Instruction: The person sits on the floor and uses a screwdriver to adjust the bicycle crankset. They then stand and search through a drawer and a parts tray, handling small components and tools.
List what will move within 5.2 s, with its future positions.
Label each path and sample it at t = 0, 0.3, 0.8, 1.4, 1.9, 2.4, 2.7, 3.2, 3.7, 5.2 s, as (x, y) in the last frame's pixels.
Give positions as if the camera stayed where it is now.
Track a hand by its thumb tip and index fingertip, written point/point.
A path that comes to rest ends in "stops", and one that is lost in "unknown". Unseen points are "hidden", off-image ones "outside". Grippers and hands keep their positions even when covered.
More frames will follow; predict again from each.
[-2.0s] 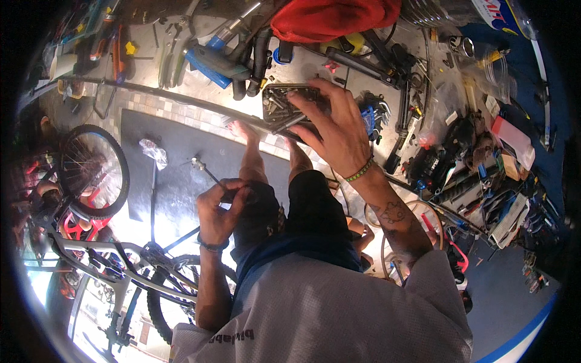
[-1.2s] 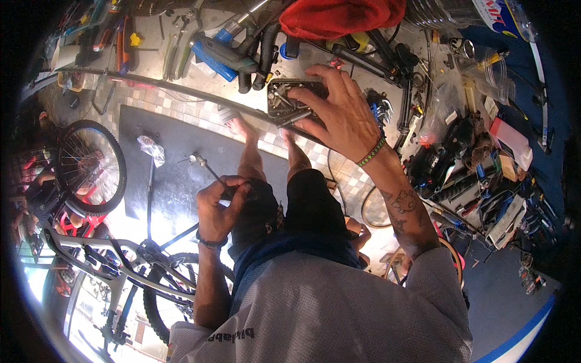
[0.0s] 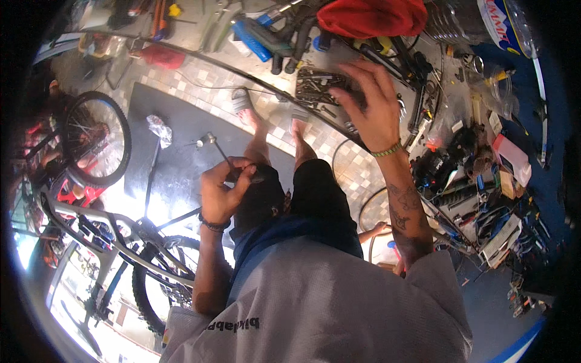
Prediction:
black-handled screwdriver: (227, 161) (221, 176) (151, 149) (102, 125) (82, 96) (81, 111) (84, 112) (89, 104) stops
yellow plastic parts tray: hidden hidden (97, 41) (97, 41) (97, 41) (97, 41) (97, 41) (98, 39) (92, 56) (96, 66)
left hand: (250, 170)/(247, 165) (239, 178)/(237, 172) (161, 153)/(161, 147) (106, 125)/(108, 120) (85, 91)/(87, 90) (85, 102)/(88, 101) (88, 104)/(89, 103) (92, 99)/(94, 98) (98, 95)/(101, 94) (97, 101)/(99, 100)
right hand: (335, 90)/(344, 68) (306, 151)/(311, 148) (170, 150)/(162, 142) (112, 112)/(113, 105) unknown

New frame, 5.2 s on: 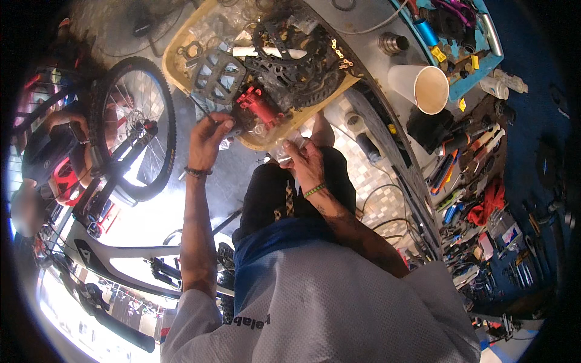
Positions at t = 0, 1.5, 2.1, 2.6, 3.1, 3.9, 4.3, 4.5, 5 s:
yellow plastic parts tray: (259, 73) (252, 90) (252, 84) (255, 83) (257, 82) (254, 89) (262, 100) stops
red bicycle hub: (260, 106) (275, 76) (264, 120) (258, 119) (249, 123) (256, 116) stops
stack of black chainrings: (304, 74) (304, 74) (304, 74) (304, 74) (304, 74) (298, 74) (300, 63) (303, 60) (306, 63)
right hand: (284, 143)/(287, 139) (294, 83)/(292, 76) (279, 135)/(282, 118) (265, 164)/(270, 131) (260, 145)/(261, 114) (318, 77)/(349, 58) (323, 41)/(323, 42) (343, 41)/(336, 36) (337, 61)/(333, 46)

